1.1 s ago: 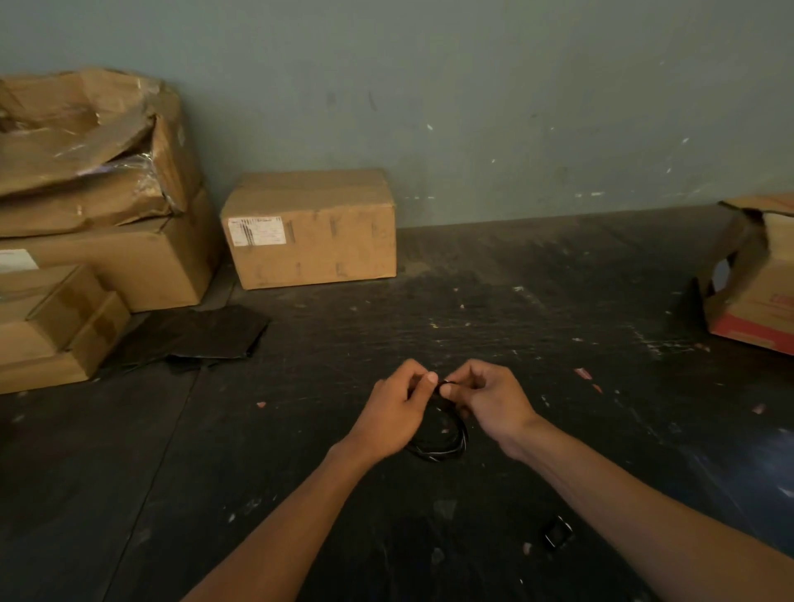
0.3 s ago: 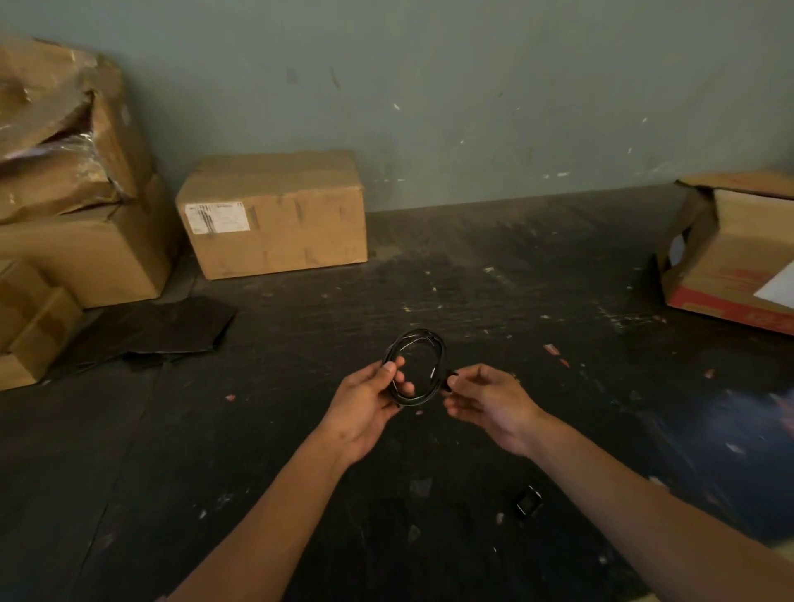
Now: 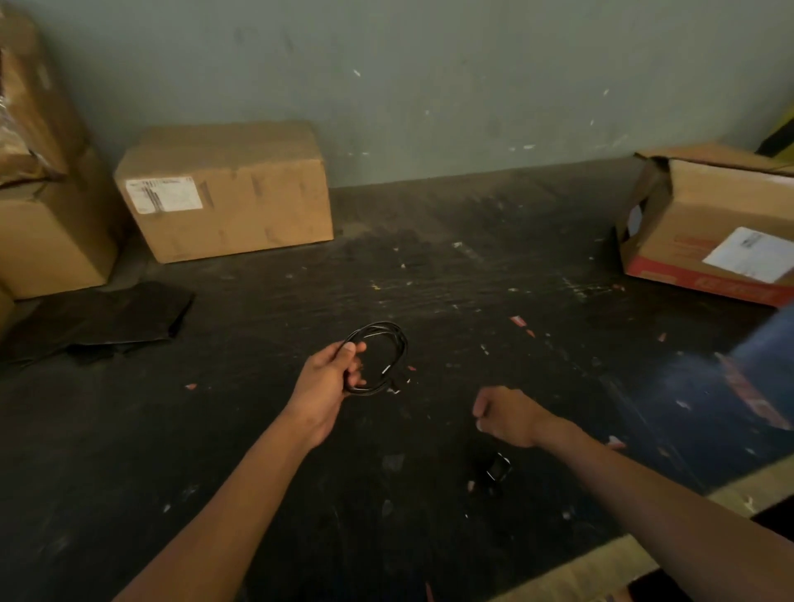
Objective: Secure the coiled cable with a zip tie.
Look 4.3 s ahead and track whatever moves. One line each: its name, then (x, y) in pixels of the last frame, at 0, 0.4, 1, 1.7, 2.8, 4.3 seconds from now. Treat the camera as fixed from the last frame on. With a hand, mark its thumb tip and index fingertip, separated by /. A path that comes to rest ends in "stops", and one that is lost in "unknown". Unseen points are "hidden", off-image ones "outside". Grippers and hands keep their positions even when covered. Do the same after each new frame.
coiled black cable: (375, 359) (368, 375) (381, 414) (383, 397) (356, 371) (377, 356)
small black binder clip: (498, 468) (493, 475) (434, 432) (382, 384) hidden hidden
left hand: (351, 347)/(368, 348) (352, 362)/(365, 359) (374, 387)/(401, 381) (377, 376)/(396, 384) (348, 353)/(359, 359) (361, 352)/(374, 339)
right hand: (478, 421)/(473, 414) (498, 451)/(478, 455) (443, 433)/(441, 432) (397, 380)/(383, 369) (371, 396)/(361, 394) (374, 361)/(364, 357)

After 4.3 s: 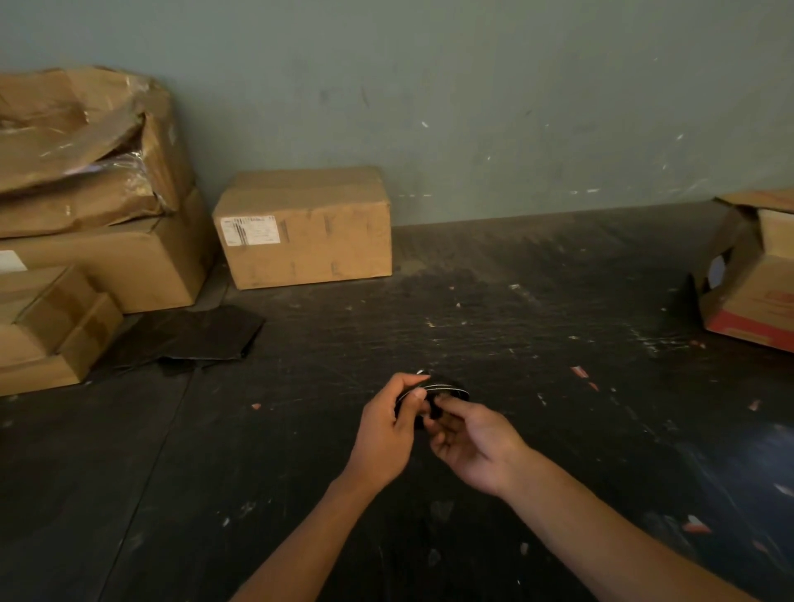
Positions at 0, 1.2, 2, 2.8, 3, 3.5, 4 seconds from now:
coiled black cable: (434, 397) (427, 424) (435, 440) (432, 448) (435, 437) (420, 425) (414, 442)
small black binder clip: hidden (423, 391) (436, 408) (440, 414) (447, 404) (447, 410) (439, 433)
left hand: (419, 392)/(432, 381) (419, 403)/(421, 394) (429, 420)/(437, 403) (435, 422)/(438, 412) (426, 415)/(428, 404) (398, 416)/(395, 400) (394, 438)/(396, 419)
right hand: (431, 402)/(421, 397) (440, 405)/(434, 396) (442, 408)/(436, 403) (439, 413)/(433, 410) (450, 397)/(445, 397) (448, 405)/(436, 400) (440, 434)/(429, 416)

